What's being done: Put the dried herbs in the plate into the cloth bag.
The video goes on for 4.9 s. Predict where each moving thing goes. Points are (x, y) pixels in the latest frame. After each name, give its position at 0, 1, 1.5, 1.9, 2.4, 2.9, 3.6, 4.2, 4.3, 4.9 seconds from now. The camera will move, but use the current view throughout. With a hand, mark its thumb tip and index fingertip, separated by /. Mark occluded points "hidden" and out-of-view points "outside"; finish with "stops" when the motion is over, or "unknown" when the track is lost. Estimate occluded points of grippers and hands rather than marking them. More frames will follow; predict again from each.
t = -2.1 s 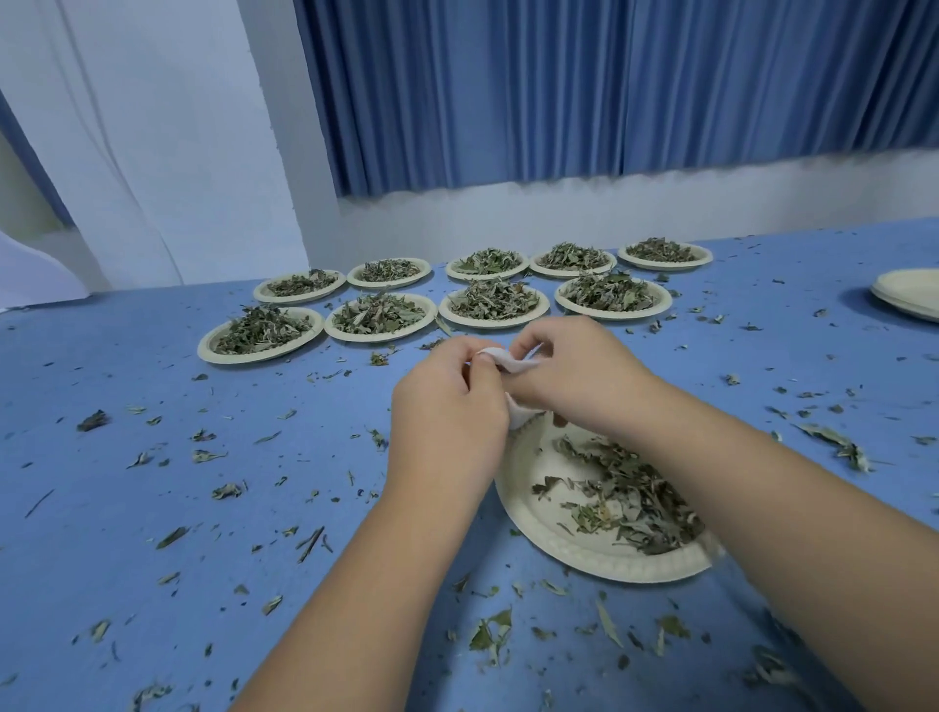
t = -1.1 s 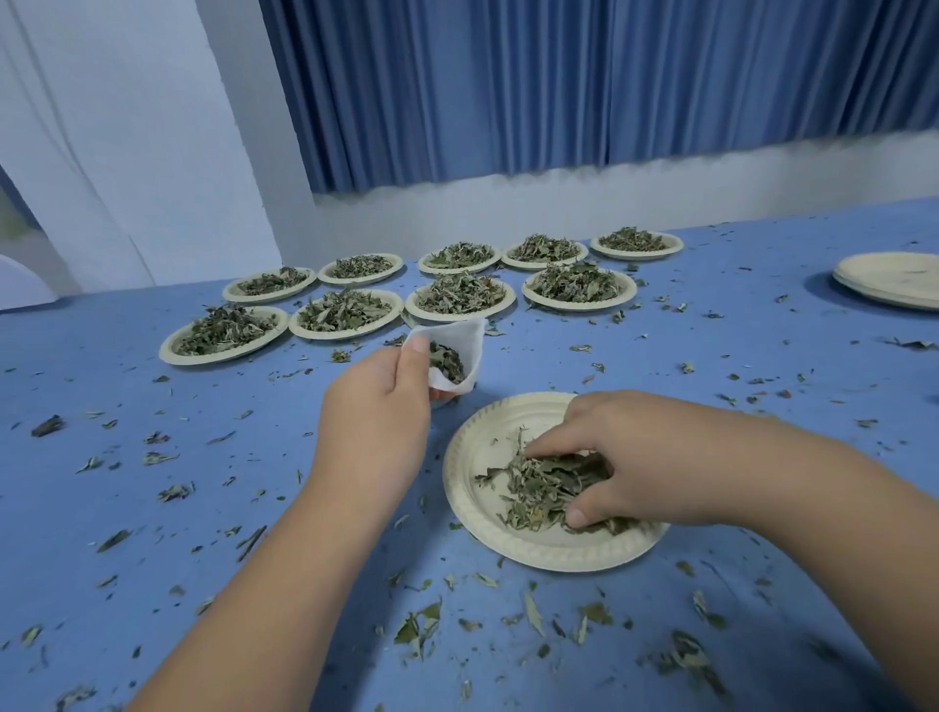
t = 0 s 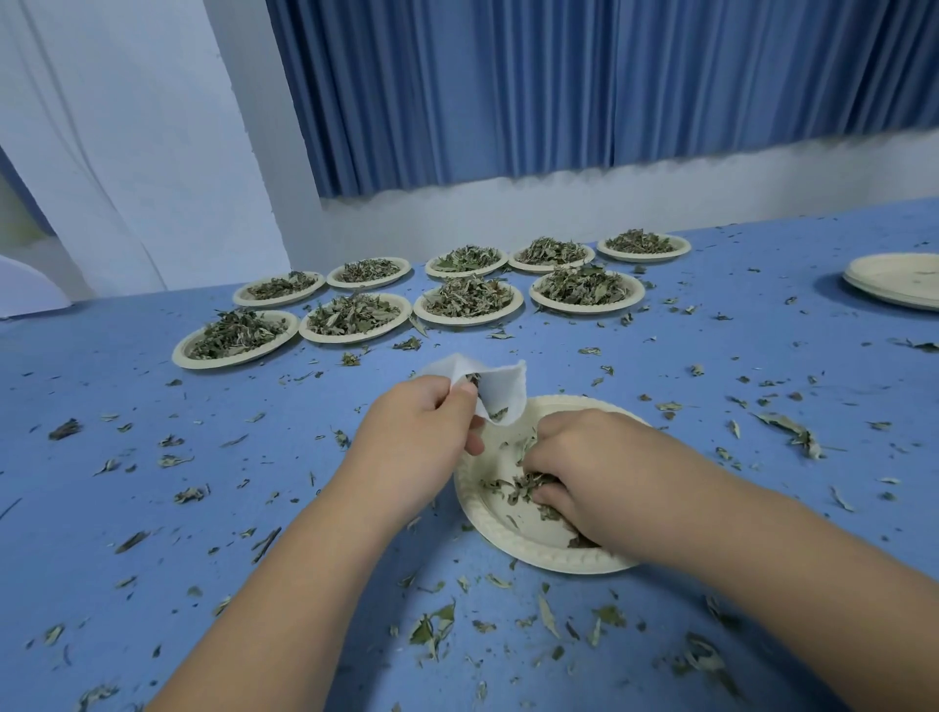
white cloth bag: (490, 388) (497, 378) (507, 382) (495, 371) (496, 375) (501, 376) (502, 373) (503, 370) (505, 370) (492, 364)
bunch of dried herbs: (536, 489) (555, 402) (559, 383) (542, 395) (537, 386) (528, 379) (513, 369) (515, 370) (513, 370) (484, 366)
left hand: (462, 377)/(480, 430) (529, 393)/(491, 441) (534, 405)/(503, 451) (508, 374)/(492, 434) (521, 387)/(502, 442) (527, 389)/(511, 443) (472, 355)/(474, 410) (500, 374)/(482, 426) (499, 374)/(483, 426) (474, 378)/(453, 408)
right hand: (523, 477)/(535, 481) (531, 391)/(512, 404) (533, 393)/(539, 366) (528, 403)/(511, 383) (537, 394)/(521, 373) (540, 392)/(517, 395) (520, 402)/(547, 367) (515, 382)/(512, 385) (517, 383)/(512, 383) (472, 367)/(489, 356)

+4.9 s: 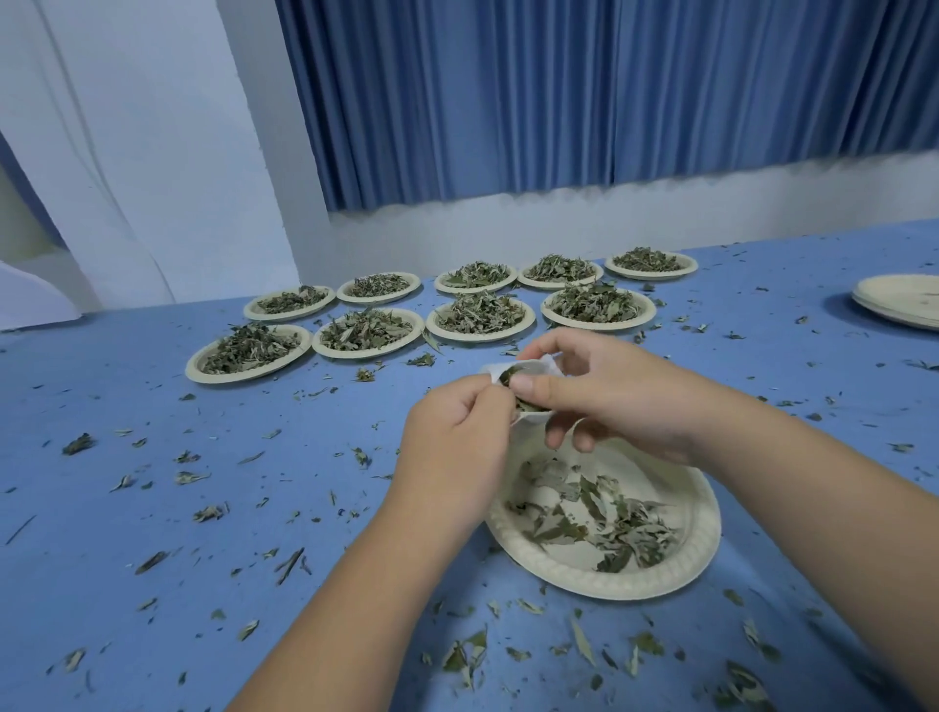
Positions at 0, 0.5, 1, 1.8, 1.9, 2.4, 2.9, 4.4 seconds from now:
white cloth bag: (522, 385) (510, 382) (507, 382) (524, 389) (531, 403) (517, 393) (497, 383) (515, 384)
bunch of dried herbs: (516, 388) hidden hidden hidden (520, 401) (511, 391) (493, 381) (559, 381)
left hand: (506, 399)/(486, 430) (488, 396)/(475, 434) (504, 395)/(486, 436) (498, 404)/(484, 434) (495, 399)/(480, 430) (472, 392)/(468, 429) (455, 382)/(457, 419) (541, 397)/(511, 445)
right hand: (502, 388)/(515, 375) (498, 397)/(502, 400) (500, 394)/(496, 397) (501, 401)/(536, 399) (520, 393)/(545, 394) (586, 564)/(596, 494) (585, 540)/(592, 522) (538, 382)/(530, 381)

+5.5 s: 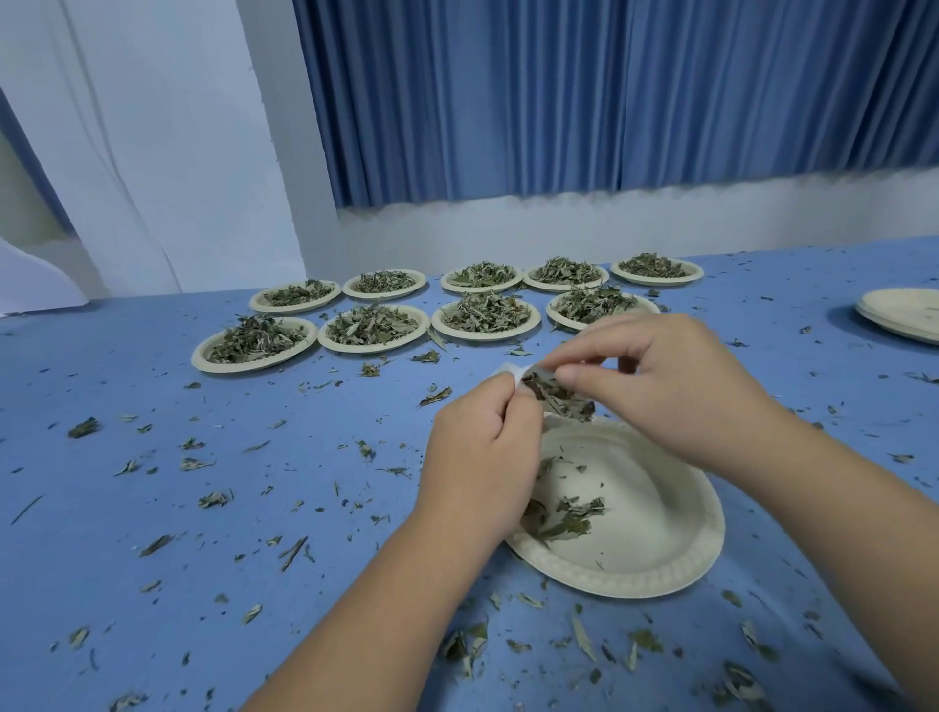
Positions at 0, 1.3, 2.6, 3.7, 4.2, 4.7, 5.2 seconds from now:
bunch of dried herbs: (558, 395) (533, 386) (524, 383) (528, 375) (515, 376) (529, 381) (539, 385)
left hand: (524, 390)/(514, 426) (516, 390)/(502, 429) (484, 380)/(483, 428) (510, 382)/(509, 420) (508, 381)/(498, 428) (499, 379)/(491, 418) (505, 376)/(504, 421)
right hand: (552, 369)/(538, 366) (533, 395)/(551, 371) (523, 522)/(508, 530) (530, 377)/(520, 353) (521, 387)/(514, 382) (537, 357)/(516, 346) (528, 373)/(524, 359)

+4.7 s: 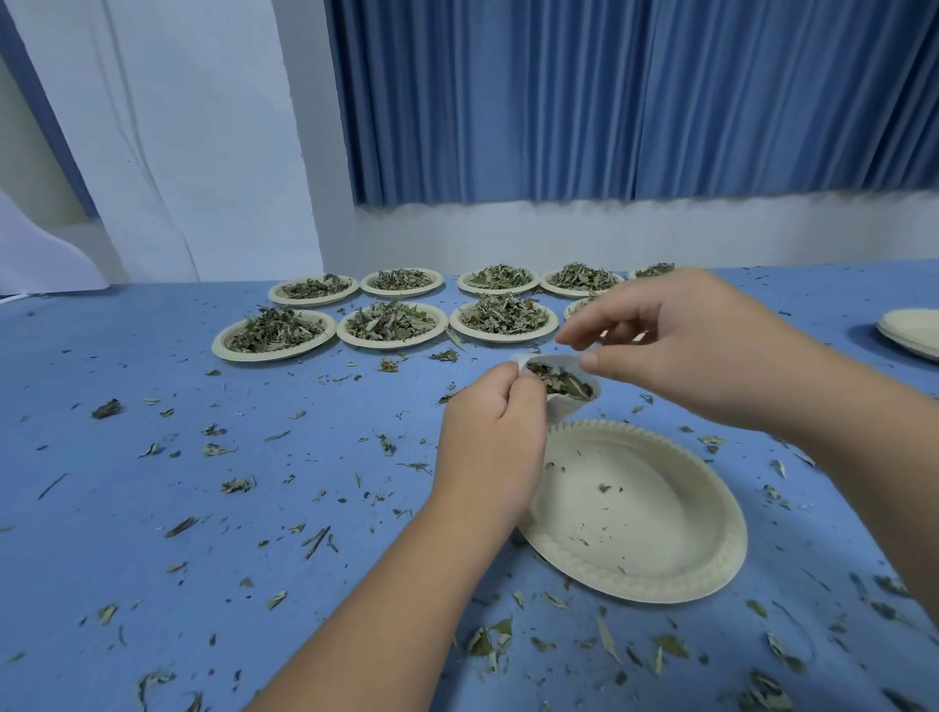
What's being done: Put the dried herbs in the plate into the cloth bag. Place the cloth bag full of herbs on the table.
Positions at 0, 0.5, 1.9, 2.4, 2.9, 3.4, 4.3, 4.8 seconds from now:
white cloth bag: (560, 389) (567, 391) (568, 391) (571, 400) (621, 363) outside outside outside
left hand: (530, 378)/(521, 417) (535, 376)/(535, 420) (558, 410)/(562, 443) (540, 394)/(552, 436) (596, 354)/(578, 410) outside outside outside
right hand: (571, 358)/(552, 347) (560, 374)/(553, 361) (554, 409)/(559, 410) (546, 418)/(529, 392) (610, 338)/(590, 318) outside outside outside

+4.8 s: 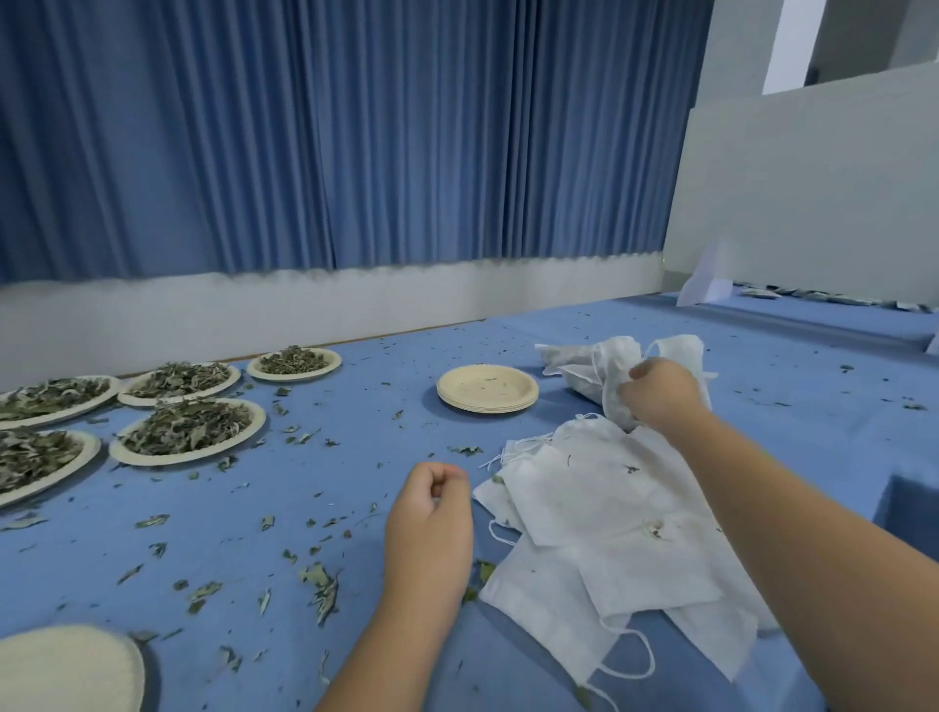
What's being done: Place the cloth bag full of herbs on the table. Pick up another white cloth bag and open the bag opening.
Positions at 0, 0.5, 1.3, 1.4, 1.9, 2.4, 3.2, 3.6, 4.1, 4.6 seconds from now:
paper plate: (66, 672) (66, 672) (317, 514) (374, 477) (495, 382) (483, 376) stops
white cloth bag: (584, 492) (584, 492) (584, 492) (584, 492) (584, 492) (584, 492) (539, 516) (38, 559) outside outside
left hand: (453, 469)/(468, 480) (94, 525)/(112, 540) (97, 551)/(107, 527) (168, 527)/(183, 507) (218, 544)/(237, 541) (222, 550)/(240, 543) (217, 553)/(240, 532) (80, 482)/(110, 457) outside outside
right hand: (627, 388)/(625, 387) (295, 527)/(301, 532) (369, 513)/(360, 512) (422, 483)/(422, 487) (509, 394)/(522, 388) (503, 393)/(503, 395) (488, 446)/(509, 466) (225, 401)/(225, 429) (187, 512)/(189, 518) (239, 443)/(252, 442)

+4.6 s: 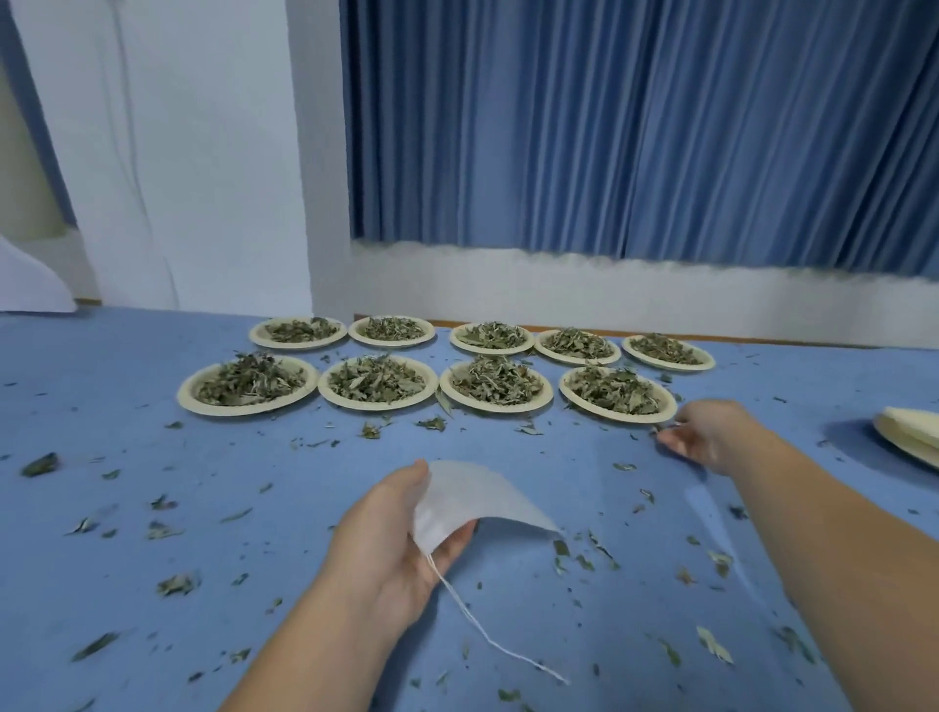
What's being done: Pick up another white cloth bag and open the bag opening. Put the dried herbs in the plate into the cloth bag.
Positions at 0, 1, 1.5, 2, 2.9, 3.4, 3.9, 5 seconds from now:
white cloth bag: (472, 502) (444, 478) (403, 474) (413, 477) (502, 507) (510, 513) (477, 469) (497, 508)
paper plate of dried herbs: (618, 393) (633, 417) (595, 614) (584, 649) stops
left hand: (435, 465)/(449, 474) (436, 476)/(438, 478) (357, 428)/(359, 446) (366, 414)/(360, 467) (479, 450)/(468, 486) (445, 468)/(466, 455) (421, 454)/(445, 453) (450, 479)/(463, 484)
right hand: (675, 421)/(675, 423) (698, 457)/(682, 450) (690, 611)/(679, 614) (684, 588)/(717, 644) (516, 486)/(526, 515) (538, 499)/(585, 495) (598, 489)/(596, 504) (522, 622)/(505, 568)

